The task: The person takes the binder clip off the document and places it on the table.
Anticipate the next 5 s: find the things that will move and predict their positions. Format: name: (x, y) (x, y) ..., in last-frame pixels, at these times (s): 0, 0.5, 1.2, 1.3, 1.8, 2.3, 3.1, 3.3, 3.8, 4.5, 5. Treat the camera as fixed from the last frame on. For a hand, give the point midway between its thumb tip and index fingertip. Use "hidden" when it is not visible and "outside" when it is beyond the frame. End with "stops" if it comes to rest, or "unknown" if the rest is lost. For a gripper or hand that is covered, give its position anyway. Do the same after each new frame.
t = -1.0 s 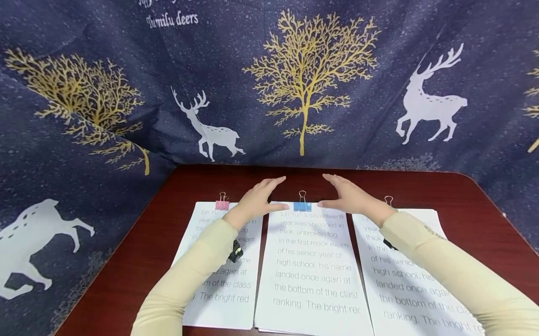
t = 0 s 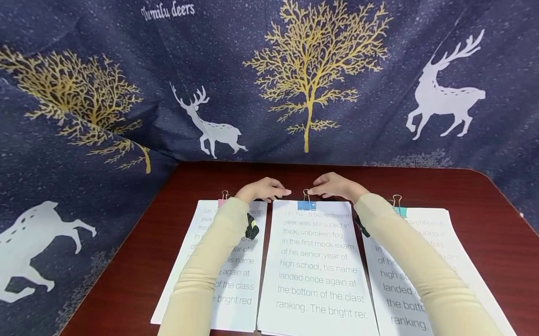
left hand: (287, 194) (286, 202) (285, 207) (286, 207) (285, 209) (282, 206) (275, 205) stops

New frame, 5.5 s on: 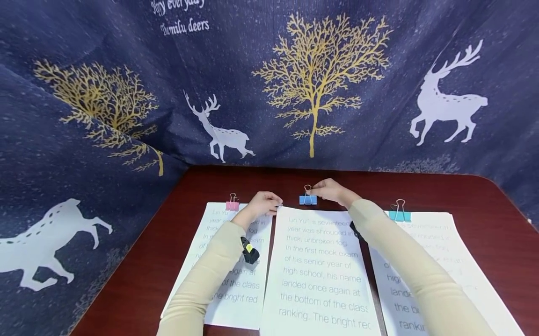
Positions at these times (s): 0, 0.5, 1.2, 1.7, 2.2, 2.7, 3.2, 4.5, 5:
left hand: (280, 202) (279, 196) (314, 189) (339, 198) (357, 209) (360, 212) (365, 215) stops
right hand: (308, 192) (321, 179) (365, 169) (385, 180) (397, 199) (398, 205) (400, 207) (393, 199) (395, 205)

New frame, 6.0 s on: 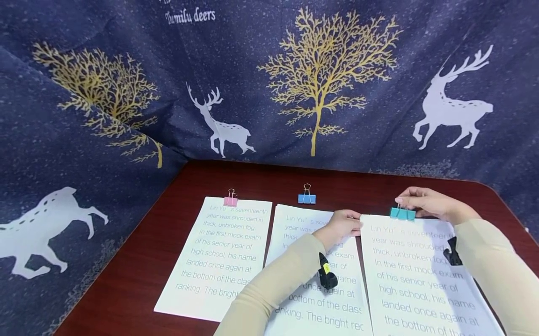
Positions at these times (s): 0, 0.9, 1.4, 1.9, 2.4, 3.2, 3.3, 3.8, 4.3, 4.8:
teal binder clip: (403, 214) (393, 212) stops
left hand: (364, 222) (364, 223) (369, 216) (359, 202) (322, 181) (258, 164) (249, 163) (231, 172) (229, 183) (230, 189)
right hand: (399, 201) (388, 199) (390, 199) (396, 190) (377, 167) (322, 171) (313, 174) (295, 191) (280, 199) (273, 200)

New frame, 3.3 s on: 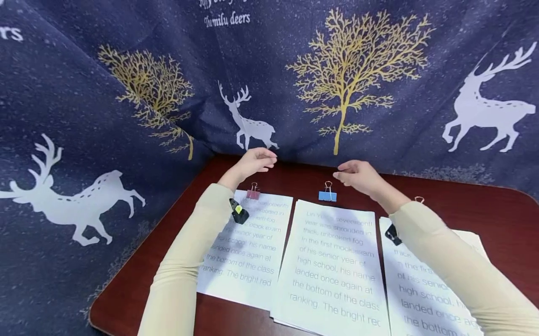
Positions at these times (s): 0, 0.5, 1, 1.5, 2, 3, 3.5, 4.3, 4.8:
left hand: (274, 159) (256, 167) (253, 177) (253, 183) (255, 185) (258, 185) (257, 180) (258, 185) (256, 184)
right hand: (336, 171) (317, 187) (302, 194) (295, 195) (290, 198) (287, 205) (290, 205) (291, 207) (290, 209)

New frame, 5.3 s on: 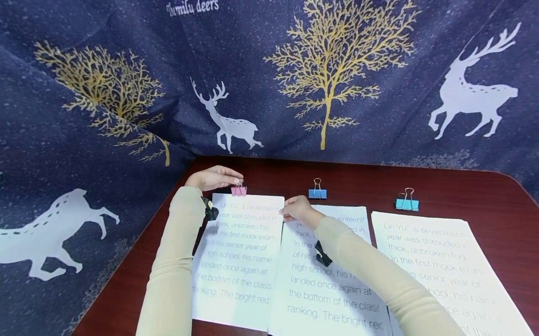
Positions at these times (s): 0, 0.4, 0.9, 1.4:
pink binder clip: (238, 190) (240, 182) (248, 192) (251, 192)
left hand: (239, 180) (240, 173) (249, 183) (252, 181)

